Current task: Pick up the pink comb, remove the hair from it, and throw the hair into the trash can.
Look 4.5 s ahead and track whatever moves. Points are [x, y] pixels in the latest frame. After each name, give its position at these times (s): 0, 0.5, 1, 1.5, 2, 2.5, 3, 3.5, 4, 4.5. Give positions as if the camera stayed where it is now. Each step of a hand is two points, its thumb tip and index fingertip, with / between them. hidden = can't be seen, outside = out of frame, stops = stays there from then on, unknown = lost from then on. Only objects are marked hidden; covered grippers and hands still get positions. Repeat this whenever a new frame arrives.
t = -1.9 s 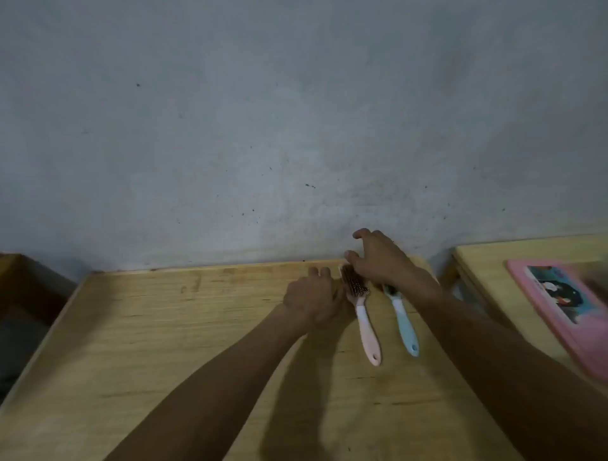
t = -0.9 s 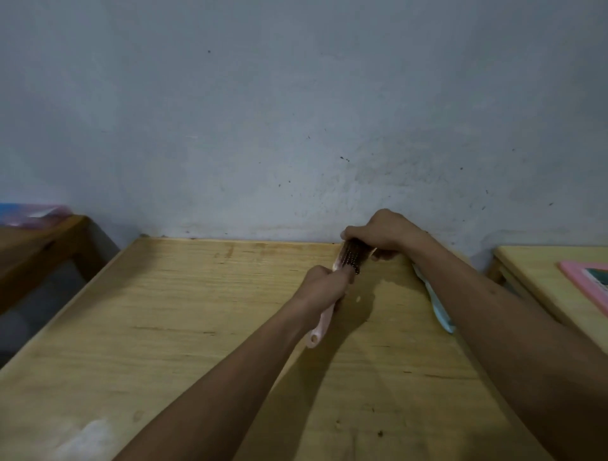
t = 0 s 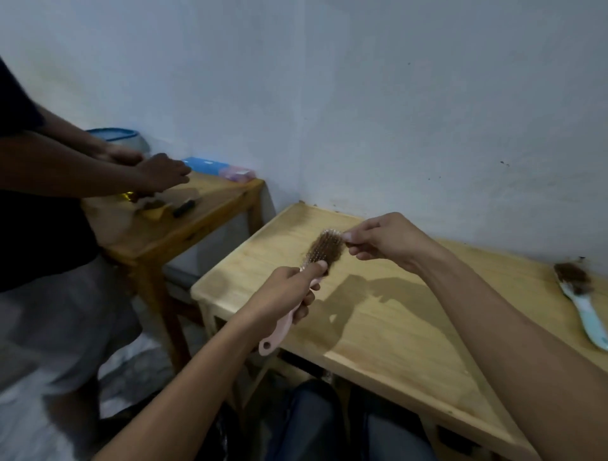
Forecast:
pink hairbrush: [300, 290] [174, 333] [69, 452] outside outside outside outside outside outside outside
clump of brown hair: [325, 248] [194, 279] [91, 381] outside [84, 453] [92, 442] outside outside [91, 438] outside
left hand: [324, 262]/[321, 289] [191, 291]/[202, 318] [83, 397]/[107, 425] outside outside [86, 453]/outside outside outside [65, 457]/outside outside
right hand: [346, 239]/[347, 243] [218, 264]/[218, 266] [138, 336]/[135, 343] [59, 435]/[74, 444] [120, 414]/[126, 422] [109, 437]/[114, 445] [147, 401]/[152, 409] [150, 406]/[154, 390] [113, 444]/[115, 452] [142, 401]/[142, 412]

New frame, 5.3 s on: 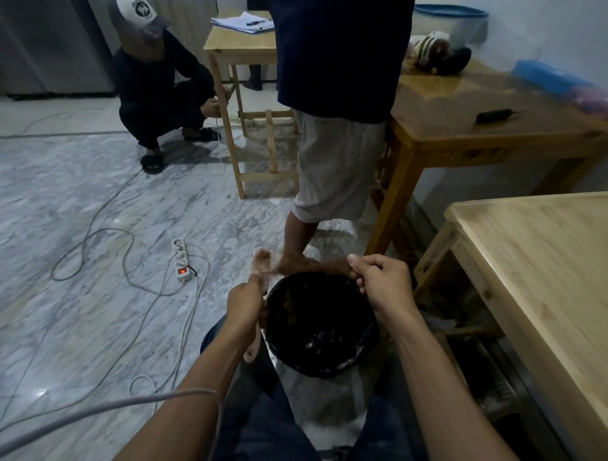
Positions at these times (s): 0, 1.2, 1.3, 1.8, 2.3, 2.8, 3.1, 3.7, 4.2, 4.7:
pink hairbrush: [257, 295] [298, 282] [300, 280] [266, 280] [301, 284] [261, 285] [284, 273] [298, 270] [284, 271] [299, 278]
clump of brown hair: [313, 267] [323, 290] [322, 294] [351, 289] [326, 298] [353, 297] [334, 295] [314, 318] hidden hidden
left hand: [257, 269]/[266, 291] [294, 247]/[308, 278] [297, 246]/[310, 285] [259, 247]/[277, 275] [307, 286]/[308, 284] [265, 279]/[271, 286] [287, 273]/[288, 280] [293, 270]/[304, 275] [278, 272]/[288, 276] [296, 280]/[297, 272]
right hand: [351, 255]/[349, 270] [321, 265]/[323, 254] [313, 273]/[312, 269] [352, 260]/[353, 272] [337, 251]/[319, 263] [364, 252]/[356, 266] [338, 271]/[329, 274] [317, 259]/[312, 269] [329, 259]/[332, 252] [323, 259]/[325, 268]

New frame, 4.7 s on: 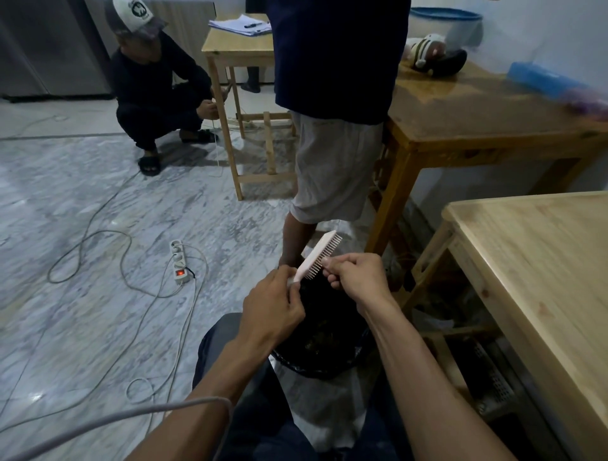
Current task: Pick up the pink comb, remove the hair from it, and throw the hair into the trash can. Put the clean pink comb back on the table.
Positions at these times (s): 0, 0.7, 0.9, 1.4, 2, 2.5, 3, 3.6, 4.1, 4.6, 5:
pink hairbrush: [297, 278] [282, 270] [266, 272] [277, 278] [298, 282] [320, 253] [450, 217] outside outside outside outside
left hand: [295, 280]/[295, 272] [275, 251]/[283, 272] [262, 251]/[270, 276] [283, 279]/[280, 276] [306, 287]/[297, 278] [320, 271]/[318, 259] [443, 239]/[439, 226] outside outside outside outside
right hand: [321, 258]/[323, 268] [315, 273]/[312, 275] [341, 256]/[335, 256] [341, 261]/[345, 272] [317, 255]/[312, 262] [340, 222]/[343, 220] [503, 182]/[500, 184] outside outside outside outside

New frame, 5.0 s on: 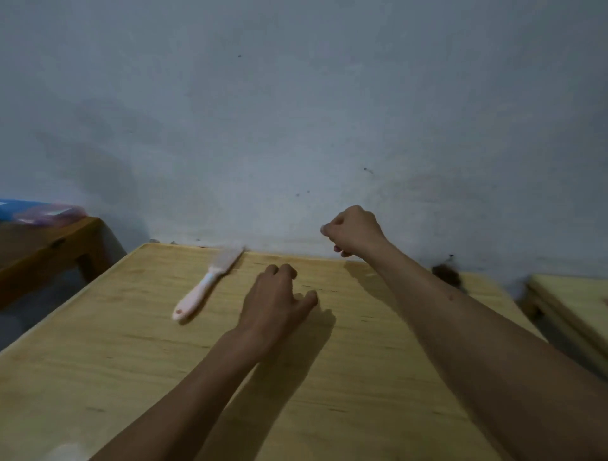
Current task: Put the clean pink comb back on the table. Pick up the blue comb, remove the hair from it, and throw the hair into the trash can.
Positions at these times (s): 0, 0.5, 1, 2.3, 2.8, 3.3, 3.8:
light blue hairbrush: [452, 284] [456, 313] [402, 300] outside outside outside outside
clump of brown hair: [447, 275] [448, 279] [410, 254] outside outside outside outside
left hand: [317, 290]/[296, 270] [497, 344]/[455, 341] [438, 307]/[424, 306] outside outside outside outside
right hand: [329, 229]/[333, 241] [432, 278]/[459, 288] [402, 272]/[416, 275] outside outside outside outside

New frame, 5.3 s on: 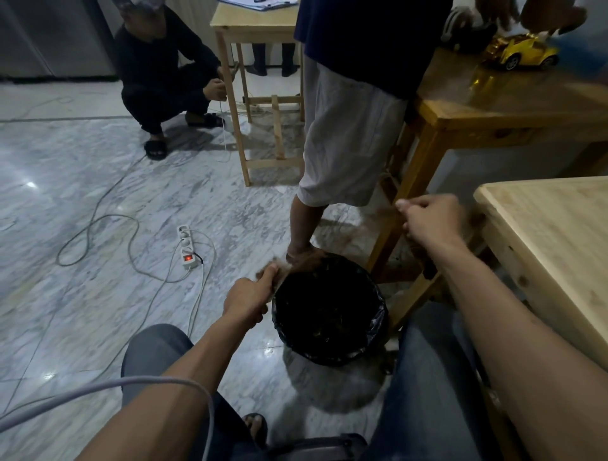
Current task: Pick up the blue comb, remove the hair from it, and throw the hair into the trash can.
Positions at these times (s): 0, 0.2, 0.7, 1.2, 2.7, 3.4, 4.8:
light blue hairbrush: [260, 295] [258, 299] [286, 279] [266, 298] [259, 294] [286, 291] [265, 291]
clump of brown hair: [302, 262] [298, 269] [322, 276] [351, 271] [338, 316] stops
left hand: [279, 262]/[265, 299] [275, 269]/[263, 308] [315, 248]/[289, 287] [285, 261]/[275, 288] [266, 259]/[269, 277] [295, 253]/[298, 276] [283, 254]/[281, 272]
right hand: [401, 201]/[400, 205] [392, 192]/[393, 194] [342, 275]/[338, 241] [349, 248]/[352, 254] [360, 233]/[358, 243] [334, 264]/[337, 268] [380, 229]/[373, 231]

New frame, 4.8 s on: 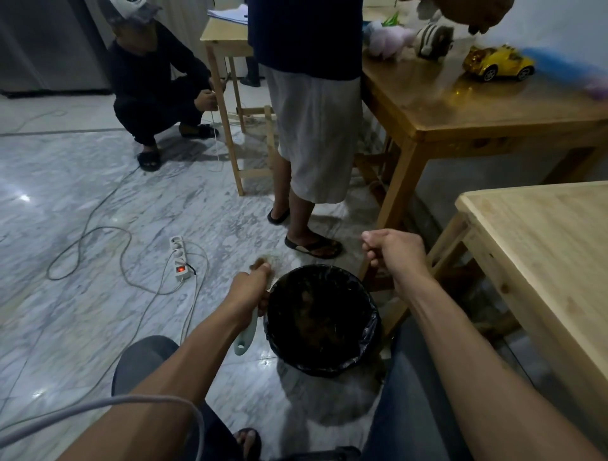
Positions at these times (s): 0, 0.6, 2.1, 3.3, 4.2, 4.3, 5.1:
light blue hairbrush: [254, 302] [270, 290] [287, 303] [284, 286] [281, 275] [277, 277] [301, 269]
left hand: [271, 264]/[269, 283] [284, 253]/[285, 273] [297, 303]/[303, 291] [291, 291]/[293, 278] [284, 269]/[289, 265] [281, 271]/[284, 267] [308, 268]/[310, 252]
right hand: [366, 238]/[359, 240] [321, 259]/[321, 271] [338, 238]/[338, 242] [346, 253]/[345, 268] [335, 245]/[332, 257] [337, 246]/[332, 254] [326, 238]/[324, 248]

